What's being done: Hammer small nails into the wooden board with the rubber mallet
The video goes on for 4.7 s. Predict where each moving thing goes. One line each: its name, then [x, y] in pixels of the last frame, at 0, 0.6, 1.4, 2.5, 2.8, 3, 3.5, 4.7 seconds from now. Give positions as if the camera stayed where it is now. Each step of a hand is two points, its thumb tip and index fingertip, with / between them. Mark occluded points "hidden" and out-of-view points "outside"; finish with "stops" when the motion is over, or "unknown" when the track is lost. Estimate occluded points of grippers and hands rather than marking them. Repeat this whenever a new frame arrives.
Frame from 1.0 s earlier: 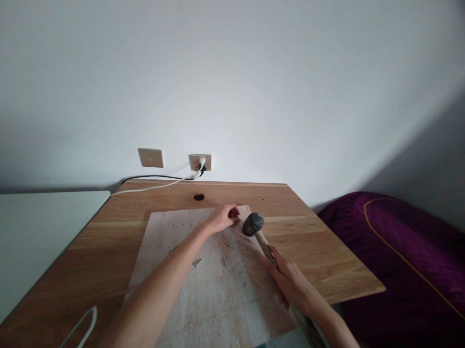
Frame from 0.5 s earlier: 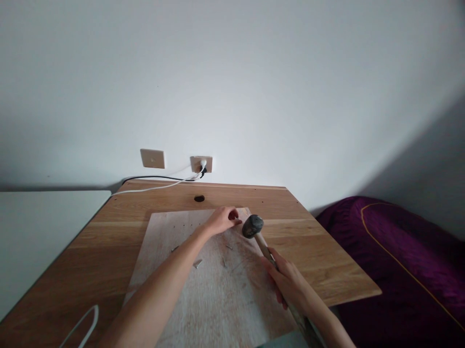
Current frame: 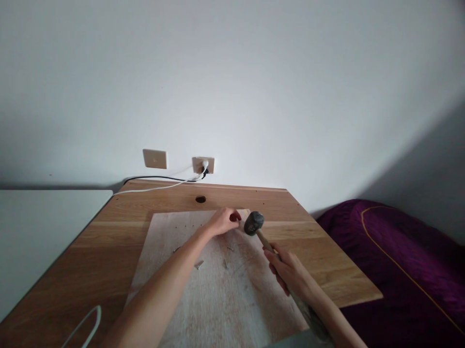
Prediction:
rubber mallet with wooden handle: [269, 249] [267, 239] [268, 240] [264, 239] [265, 241] [265, 242] [266, 243] [266, 239]
right hand: [264, 250]/[262, 254] [259, 238]/[259, 242] [260, 239]/[259, 241] [258, 238]/[257, 242] [258, 240]/[257, 243] [257, 240]/[256, 244] [259, 241]/[257, 245] [259, 238]/[257, 240]

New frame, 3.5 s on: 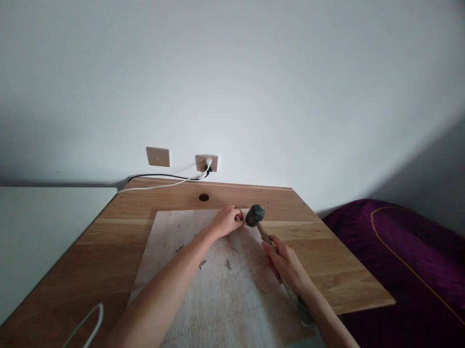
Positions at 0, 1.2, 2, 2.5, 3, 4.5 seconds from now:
small metal nail: [243, 220] [242, 220] [236, 214] [232, 220] hidden hidden
left hand: [243, 223]/[241, 222] [242, 223]/[243, 222] [231, 214]/[235, 214] [223, 219]/[229, 224] [190, 241]/[203, 248] [237, 220]/[236, 219]
right hand: [263, 242]/[261, 245] [263, 238]/[261, 240] [260, 239]/[260, 244] [259, 244]/[258, 244] [263, 253]/[260, 249] [265, 251]/[260, 250]

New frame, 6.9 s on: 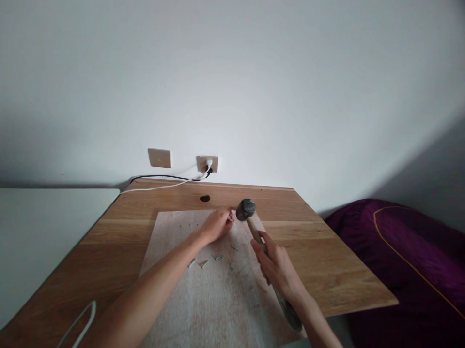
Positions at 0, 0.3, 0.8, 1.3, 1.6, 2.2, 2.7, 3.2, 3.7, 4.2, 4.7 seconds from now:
rubber mallet with wooden handle: [259, 240] [260, 245] [260, 252] [261, 256] [261, 255] [254, 239] [256, 243] [262, 257] [263, 257] [259, 237] [253, 239]
left hand: [230, 223]/[238, 214] [233, 225]/[236, 212] [233, 222]/[237, 213] [231, 223]/[237, 217] [231, 223]/[238, 215] [237, 229]/[236, 211] [235, 226]/[235, 217] [235, 221]/[232, 221] [233, 221]/[232, 222] [238, 230]/[236, 210] [237, 229]/[236, 213]

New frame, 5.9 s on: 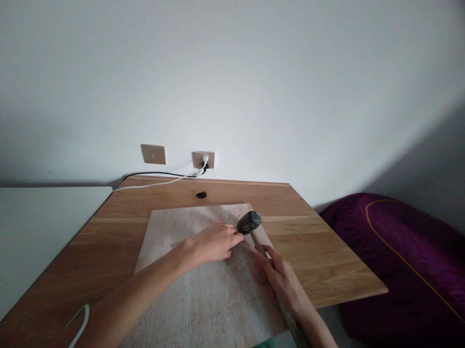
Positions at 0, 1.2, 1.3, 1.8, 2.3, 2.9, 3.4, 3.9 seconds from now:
rubber mallet with wooden handle: [262, 250] [261, 251] [262, 251] [260, 251] [242, 233] [250, 235] [249, 240] [248, 246]
left hand: [229, 246]/[235, 248] [221, 216]/[221, 218] [221, 217]/[221, 219] [220, 218]/[222, 220] [217, 220]/[224, 210] [219, 220]/[223, 209] [218, 219]/[224, 212] [216, 219]/[224, 211]
right hand: [258, 253]/[254, 249] [257, 253]/[253, 249] [257, 252]/[253, 250] [256, 253]/[252, 250] [237, 234]/[235, 231] [242, 237]/[240, 233] unknown

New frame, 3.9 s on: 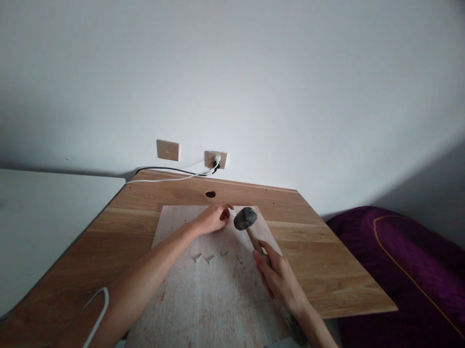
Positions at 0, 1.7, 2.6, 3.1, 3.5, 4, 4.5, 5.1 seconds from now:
rubber mallet with wooden handle: [259, 248] [258, 250] [262, 251] [264, 255] stops
small metal nail: [239, 260] [239, 260] [239, 260] [239, 260] [232, 233] [226, 209] [224, 214] [224, 215]
left hand: [226, 219]/[234, 212] [227, 218]/[230, 219] [233, 228]/[230, 214] [227, 260]/[233, 252] [238, 263]/[240, 263] [221, 215]/[223, 215] [216, 217]/[220, 220] [221, 219]/[222, 221]
right hand: [254, 247]/[250, 240] [254, 252]/[250, 246] [258, 254]/[254, 246] [261, 261]/[255, 260] [262, 261]/[256, 259] [261, 260]/[256, 255] stops

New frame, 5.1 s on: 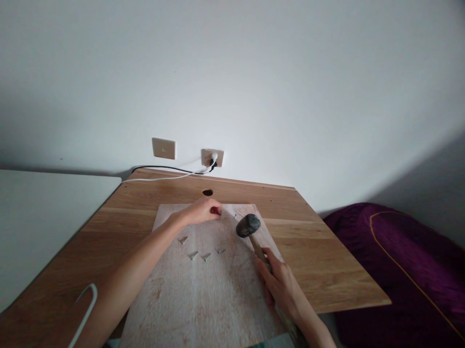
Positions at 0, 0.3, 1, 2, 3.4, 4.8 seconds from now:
rubber mallet with wooden handle: [260, 253] [257, 250] [238, 236] [244, 249] hidden hidden
left hand: [217, 217]/[218, 219] [215, 217]/[219, 215] [214, 222]/[218, 212] [217, 219]/[221, 211] [220, 219]/[220, 214] [180, 248]/[190, 252]
right hand: [257, 257]/[252, 252] [255, 254]/[251, 250] [232, 234]/[229, 233] [239, 249]/[236, 245] unknown

